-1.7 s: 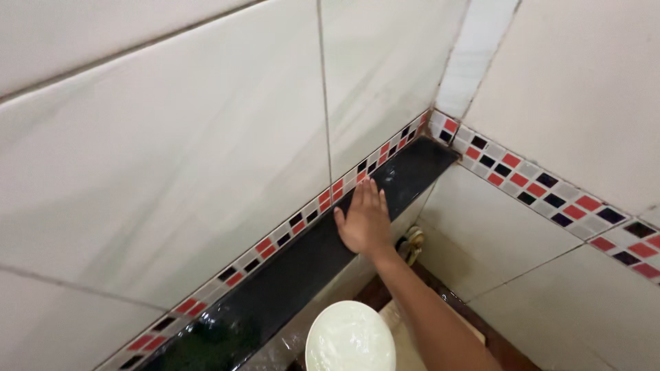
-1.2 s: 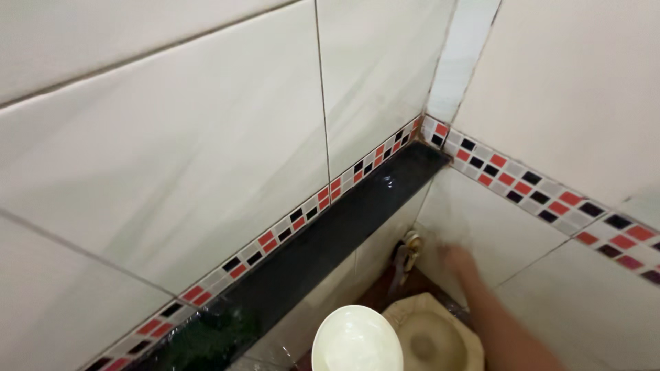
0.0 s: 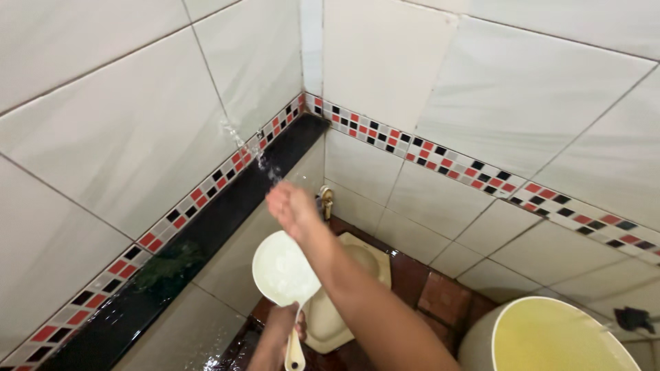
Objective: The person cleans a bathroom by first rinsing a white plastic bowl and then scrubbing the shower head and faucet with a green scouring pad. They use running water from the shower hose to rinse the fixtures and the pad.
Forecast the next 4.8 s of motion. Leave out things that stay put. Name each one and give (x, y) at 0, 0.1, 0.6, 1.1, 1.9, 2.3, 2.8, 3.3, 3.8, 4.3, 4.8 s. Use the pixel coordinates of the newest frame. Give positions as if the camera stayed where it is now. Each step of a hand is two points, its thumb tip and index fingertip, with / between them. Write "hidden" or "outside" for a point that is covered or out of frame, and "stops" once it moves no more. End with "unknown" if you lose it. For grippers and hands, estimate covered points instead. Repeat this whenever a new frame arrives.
white plastic water dipper: (286, 272) (282, 269) (322, 261) (319, 256) (299, 285) (306, 276) (299, 282) (275, 259) (275, 250) (275, 241) (275, 239)
left hand: (296, 305)/(299, 314) (296, 298)/(299, 306) (329, 294)/(330, 297) (332, 283)/(334, 288) (320, 311)/(323, 315) (313, 313)/(314, 321) (311, 282)/(319, 296) (282, 269)/(290, 276) unknown
right hand: (286, 186)/(276, 187) (288, 219)/(279, 220) (319, 265)/(318, 265) (308, 178)/(304, 178) (274, 185)/(265, 180) (319, 263)/(321, 266) (299, 221)/(290, 222) (296, 228)/(289, 231) (283, 246)/(284, 255) (238, 100)/(223, 105) (278, 250)/(279, 251)

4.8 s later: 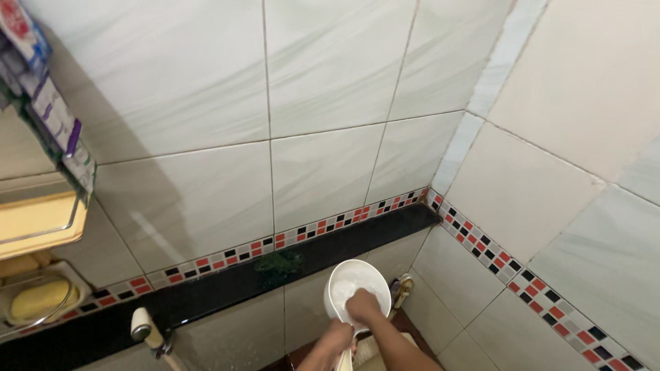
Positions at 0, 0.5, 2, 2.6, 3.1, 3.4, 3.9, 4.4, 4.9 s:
white plastic water dipper: (355, 295) (346, 300) (205, 332) outside (194, 366) outside outside outside outside
left hand: (351, 330)/(356, 330) (339, 331)/(343, 329) outside/(220, 369) outside outside outside outside outside outside
right hand: (352, 306)/(351, 308) (356, 184)/(349, 186) (211, 330)/(217, 332) (209, 205)/(194, 213) (198, 349)/(208, 347) (185, 370)/outside (23, 178)/(31, 202) outside outside

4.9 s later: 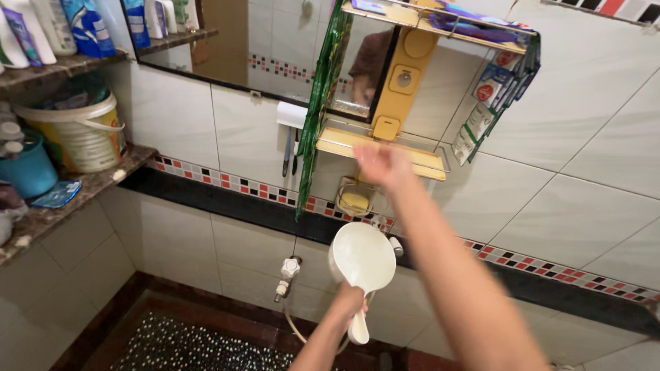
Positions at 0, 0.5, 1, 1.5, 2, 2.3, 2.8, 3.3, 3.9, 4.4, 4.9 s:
white plastic water dipper: (362, 260) (355, 254) (331, 249) (309, 242) (309, 245) (307, 238) (317, 232) (300, 209) (311, 209) (428, 257) (513, 344)
left hand: (359, 293)/(368, 284) (352, 285)/(357, 279) (329, 282)/(330, 275) (312, 275)/(309, 272) (311, 277)/(309, 274) (308, 267)/(313, 261) (319, 262)/(323, 259) (307, 232)/(309, 232) (316, 239)/(318, 243) (416, 288)/(421, 289) (493, 368)/outside
right hand: (380, 143)/(369, 141) (408, 164)/(407, 167) (365, 138)/(377, 150) (390, 147)/(390, 148) (343, 141)/(364, 151) (372, 136)/(372, 143) (352, 147)/(358, 147) (398, 156)/(404, 165) (323, 222)/(323, 219) (424, 260)/(425, 262) (525, 309)/(511, 316)

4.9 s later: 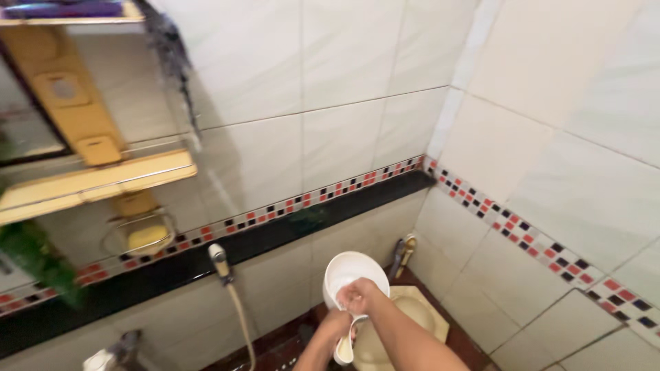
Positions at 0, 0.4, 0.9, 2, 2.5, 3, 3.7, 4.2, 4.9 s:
white plastic water dipper: (353, 283) (355, 267) (367, 264) (340, 282) (352, 275) (350, 287) (362, 184) (424, 244) (463, 219)
left hand: (348, 316)/(355, 316) (356, 300)/(363, 301) (365, 295)/(364, 291) (344, 312)/(349, 310) (352, 303)/(334, 298) (358, 317)/(330, 310) (369, 202)/(368, 203) (421, 262)/(419, 265) (461, 240)/(461, 245)
right hand: (344, 252)/(340, 263) (403, 160)/(400, 164) (400, 279)/(388, 276) (393, 242)/(389, 243) (387, 282)/(377, 276) (380, 295)/(369, 288) (496, 162)/(488, 166) (477, 289)/(472, 290) (512, 187)/(494, 194)

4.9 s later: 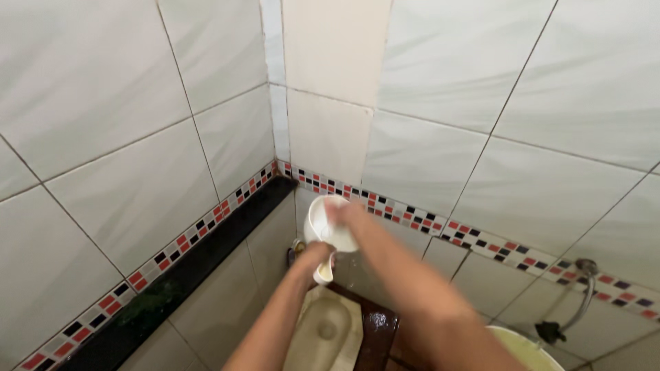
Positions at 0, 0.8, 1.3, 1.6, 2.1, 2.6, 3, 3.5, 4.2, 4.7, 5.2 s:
white plastic water dipper: (329, 227) (361, 236) (351, 237) (367, 240) (376, 250) (404, 233) (418, 256) (402, 255) (393, 283) (395, 227) (459, 159)
left hand: (334, 249)/(336, 253) (360, 258)/(363, 264) (349, 259)/(351, 262) (363, 266)/(364, 271) (368, 275)/(369, 279) (393, 257)/(394, 261) (404, 275)/(407, 277) (393, 273)/(394, 276) (388, 293)/(389, 295) (368, 208)/(361, 224) (401, 159)/(394, 168)
right hand: (360, 182)/(348, 192) (351, 246)/(355, 248) (412, 145)/(402, 144) (364, 242)/(368, 241) (406, 165)/(393, 169) (412, 226)/(414, 226) (394, 259)/(394, 261) (487, 202)/(486, 203) (411, 313)/(420, 287) (402, 234)/(401, 220) (445, 167)/(442, 157)

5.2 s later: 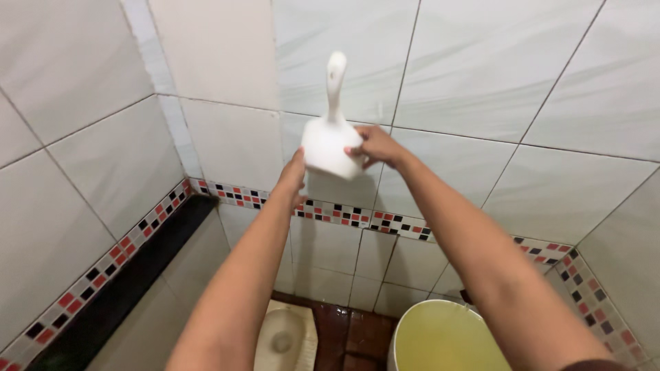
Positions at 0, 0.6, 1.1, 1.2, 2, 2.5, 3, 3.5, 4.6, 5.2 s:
white plastic water dipper: (333, 144) (355, 118) (377, 186) (391, 221) outside outside outside hidden hidden hidden
left hand: (301, 148)/(301, 158) (281, 192)/(283, 203) (305, 208)/(310, 219) (313, 216)/(318, 227) (391, 296)/(393, 301) (348, 340)/(351, 343) outside outside unknown
right hand: (344, 150)/(342, 140) (369, 122)/(366, 119) (387, 192)/(385, 188) (399, 228)/(398, 221) (467, 340)/(469, 344) (447, 347)/(446, 350) (320, 367)/(316, 368) outside outside outside

